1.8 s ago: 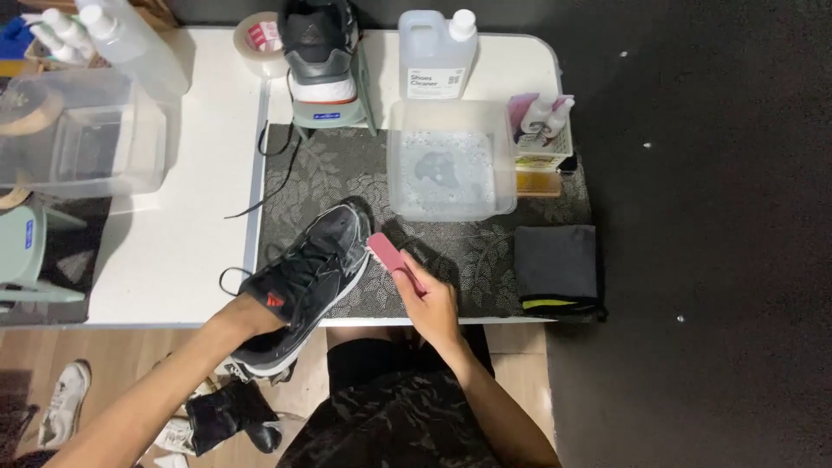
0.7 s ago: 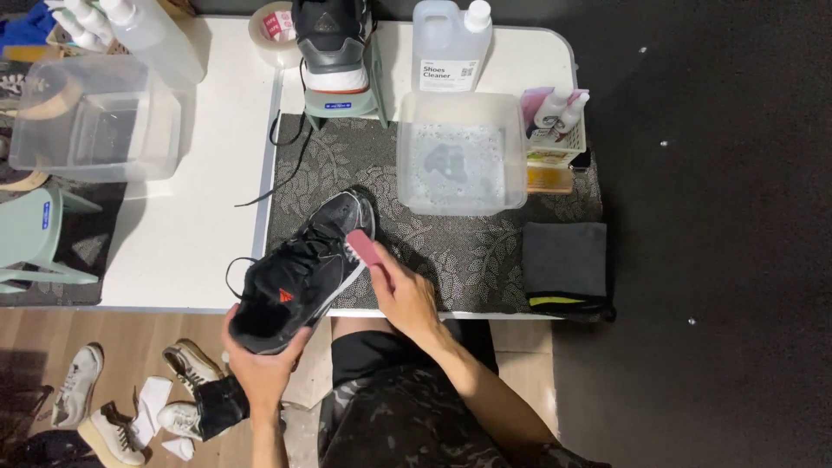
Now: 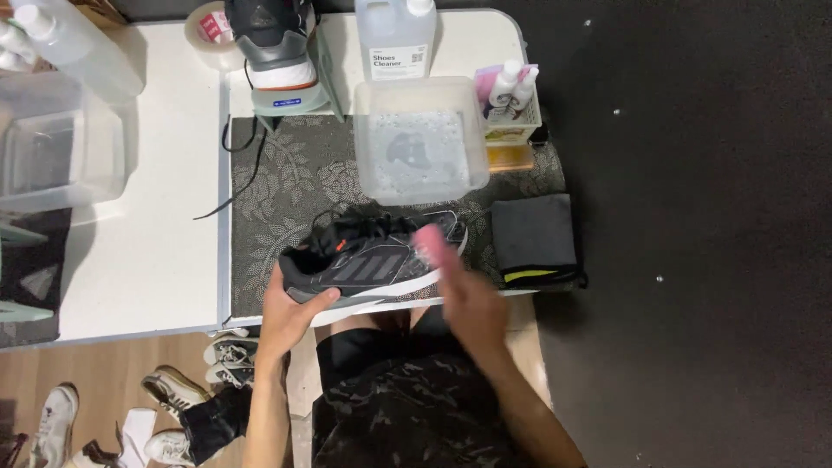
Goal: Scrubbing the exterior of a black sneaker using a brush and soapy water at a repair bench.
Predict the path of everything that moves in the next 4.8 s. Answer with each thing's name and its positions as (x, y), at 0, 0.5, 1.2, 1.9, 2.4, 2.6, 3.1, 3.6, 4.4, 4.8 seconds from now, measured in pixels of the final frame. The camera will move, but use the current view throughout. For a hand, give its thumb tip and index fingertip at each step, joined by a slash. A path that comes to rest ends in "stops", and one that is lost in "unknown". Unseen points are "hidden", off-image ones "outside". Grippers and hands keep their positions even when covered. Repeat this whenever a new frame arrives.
black sneaker with white sole: (370, 261) (379, 255) (374, 249) (390, 263) (328, 245) (332, 233) (322, 241) (293, 242) (304, 246) (322, 249)
pink scrub brush: (438, 251) (383, 282) (424, 244) (431, 260) (417, 269) (367, 258) (399, 259) (390, 259) (410, 234) (416, 252)
left hand: (346, 289)/(308, 251) (350, 283)/(314, 250) (332, 267)/(289, 259) (386, 284)/(387, 287) (293, 265)/(318, 232) (301, 260)/(314, 233) (275, 262)/(291, 228) (241, 267)/(250, 240) (246, 268)/(250, 235) (253, 264)/(263, 222)
right hand: (426, 279)/(431, 251) (413, 292)/(417, 265) (431, 260)/(440, 238) (444, 267)/(441, 254) (427, 261)/(425, 262) (396, 249)/(395, 255) (408, 250)/(419, 262) (400, 270)/(406, 279) (418, 244)/(434, 258) (413, 235)/(437, 242)

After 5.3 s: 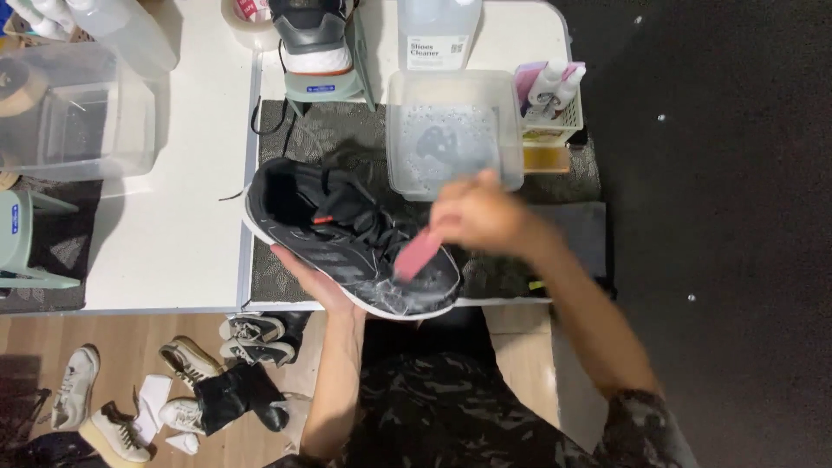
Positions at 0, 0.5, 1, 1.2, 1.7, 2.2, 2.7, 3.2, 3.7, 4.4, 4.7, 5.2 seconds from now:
black sneaker with white sole: (348, 241) (346, 231) (328, 220) (316, 225) (311, 222) (327, 200) (339, 180) (345, 183) (344, 187) (356, 181) stops
pink scrub brush: (422, 248) (429, 230) (416, 261) (456, 174) (440, 138) (471, 132) (454, 177) (440, 198) (445, 203) (445, 180) (451, 177) (443, 218)
left hand: (281, 244)/(298, 205) (273, 244)/(294, 197) (262, 232)/(277, 180) (252, 236)/(264, 183) (252, 230)/(249, 191) (259, 221)/(270, 176) (276, 211)/(283, 160) (283, 207)/(288, 155) (277, 211)/(284, 159) (279, 192)/(298, 149) (282, 192)/(301, 147) (273, 194)/(288, 151)
right hand: (424, 246)/(433, 243) (427, 242)/(435, 242) (433, 231)/(444, 228) (455, 167)/(475, 175) (458, 142)/(459, 141) (508, 127)/(491, 129) (483, 165)/(479, 162) (459, 170)/(477, 188) (455, 176)/(480, 185) (455, 179)/(462, 184) (459, 182)/(474, 192) (458, 202)/(467, 209)

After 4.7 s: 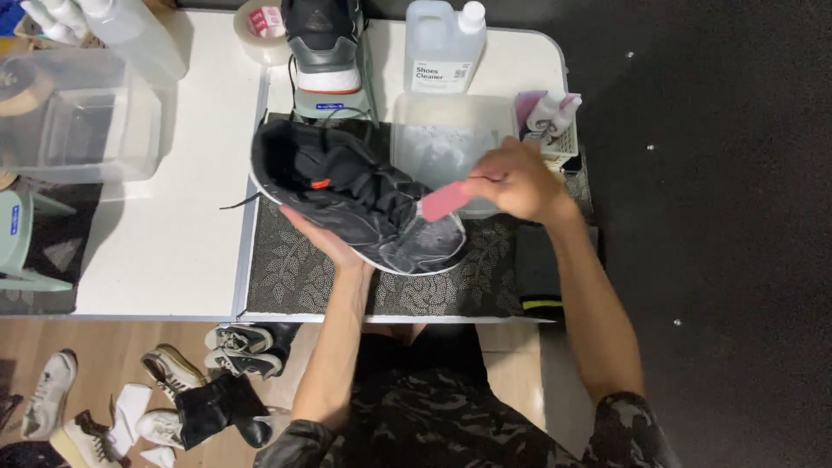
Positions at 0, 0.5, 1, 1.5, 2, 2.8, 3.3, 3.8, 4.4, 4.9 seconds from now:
black sneaker with white sole: (354, 200) (353, 195) (333, 194) (324, 195) (327, 192) (345, 197) (337, 195) (345, 194) (342, 190) (351, 189)
pink scrub brush: (452, 196) (442, 235) (455, 226) (456, 222) (463, 210) (483, 209) (427, 235) (426, 233) (451, 223) (445, 241)
left hand: (286, 203)/(306, 160) (277, 205)/(293, 163) (270, 210)/(279, 162) (264, 215)/(273, 172) (260, 204)/(265, 172) (271, 203)/(278, 172) (274, 208)/(283, 180) (279, 214)/(282, 193) (272, 213)/(289, 181) (279, 207)/(300, 174)
right hand: (460, 201)/(474, 211) (458, 220)/(466, 227) (468, 206)/(493, 222) (460, 214)/(480, 230) (459, 221)/(467, 236) (486, 223)/(483, 252) (453, 238)/(456, 263) (452, 236)/(450, 260) (460, 227)/(464, 257) (457, 238)/(470, 242)

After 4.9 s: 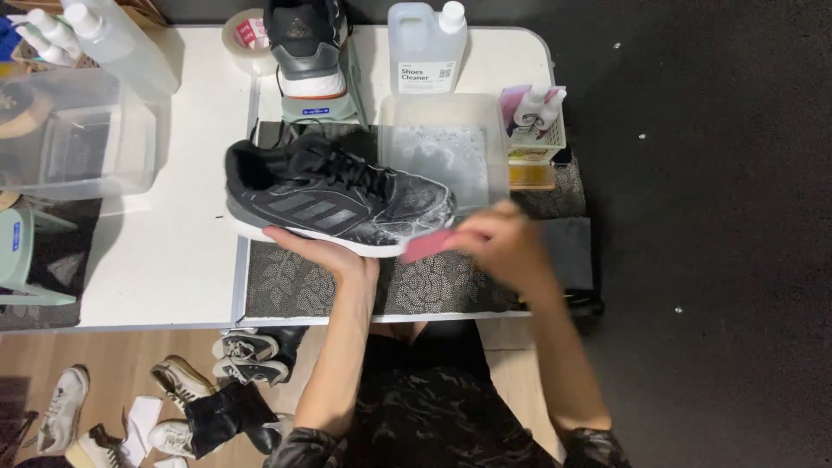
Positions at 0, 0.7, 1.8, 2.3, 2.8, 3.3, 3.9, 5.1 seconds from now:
black sneaker with white sole: (338, 198) (330, 201) (333, 194) (357, 191) (332, 189) (355, 152) (332, 168) (325, 166)
pink scrub brush: (434, 243) (445, 225) (421, 232) (435, 228) (482, 171) (467, 164) (454, 158) (490, 159)
left hand: (266, 218)/(289, 186) (270, 229)/(279, 198) (292, 237)/(298, 213) (331, 224)/(339, 201) (321, 215)/(328, 203) (308, 182)/(325, 154) (286, 201)/(308, 164) (281, 197)/(296, 166)
right hand: (446, 240)/(459, 243) (441, 228)/(471, 225) (424, 241)/(437, 251) (456, 221)/(473, 227) (480, 185)/(500, 207) (437, 166)/(442, 169) (461, 162)/(464, 166) (519, 161)/(514, 168)

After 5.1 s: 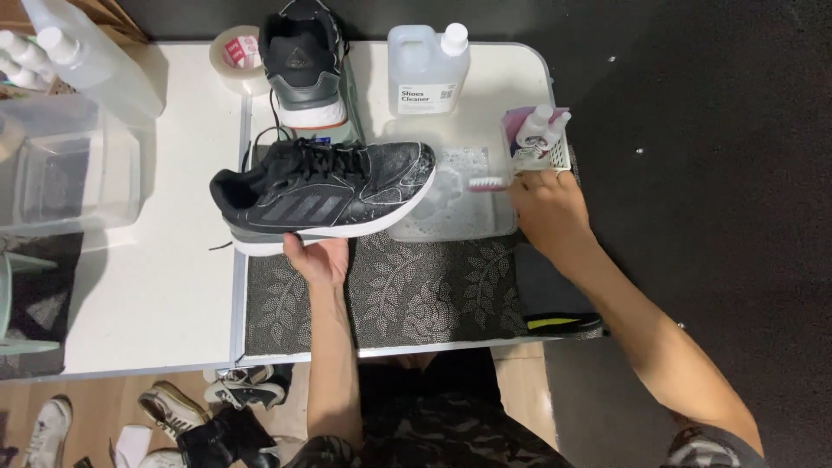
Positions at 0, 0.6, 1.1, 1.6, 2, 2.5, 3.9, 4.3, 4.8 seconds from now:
black sneaker with white sole: (322, 195) (359, 202) (372, 197) (376, 197) (377, 195) (374, 197) (369, 199) (374, 197) (385, 194)
pink scrub brush: (494, 185) (441, 189) (448, 191) (445, 189) (403, 223) (409, 211) (394, 226) (411, 220) (448, 212)
left hand: (279, 231)/(293, 196) (360, 233)/(349, 209) (380, 227)/(353, 208) (376, 222)/(359, 205) (380, 223)/(368, 207) (383, 227)/(351, 203) (373, 235)/(370, 229) (331, 252)/(346, 211) (355, 235)/(359, 214)
right hand: (524, 187)/(519, 194) (460, 205)/(467, 223) (448, 218)/(452, 214) (438, 218)/(440, 200) (440, 236)/(436, 220) (437, 237)/(440, 216) (441, 248)/(436, 249) (426, 256)/(437, 232) (437, 247)/(446, 224)

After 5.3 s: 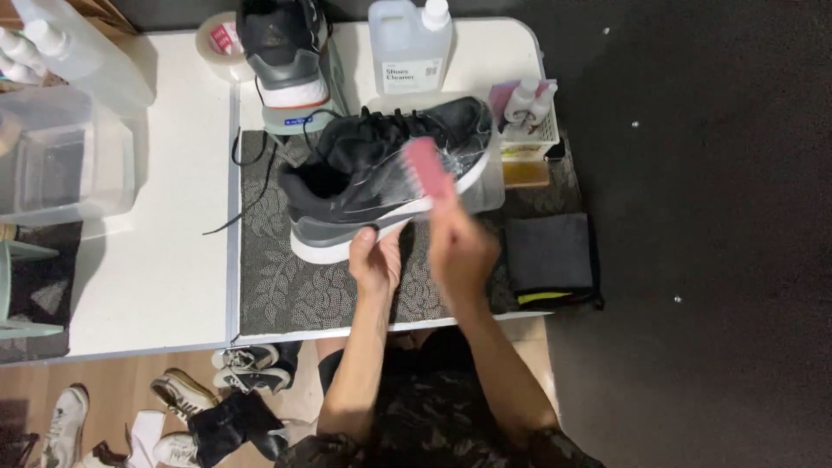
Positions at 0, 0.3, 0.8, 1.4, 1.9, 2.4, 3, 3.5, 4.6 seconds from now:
black sneaker with white sole: (383, 174) (385, 178) (383, 181) (386, 174) (377, 174) (371, 177) (366, 179) (359, 192) (338, 218)
pink scrub brush: (429, 173) (433, 166) (432, 164) (383, 205) (382, 212) (393, 213) (435, 193) (416, 196) hidden
left hand: (371, 229)/(390, 244) (380, 223)/(395, 234) (376, 225)/(387, 233) (378, 229)/(390, 236) (365, 215)/(371, 214) (348, 218)/(358, 204) (333, 220)/(338, 196) (327, 228)/(330, 203) (309, 238)/(295, 225)
right hand: (423, 219)/(427, 196) (435, 216)/(425, 215) (436, 208)/(429, 216) (430, 220)/(426, 214) (425, 228)/(422, 222) (437, 221)/(433, 231) (456, 215)/(456, 219) (458, 211)/(443, 212) (433, 173)/(435, 174)

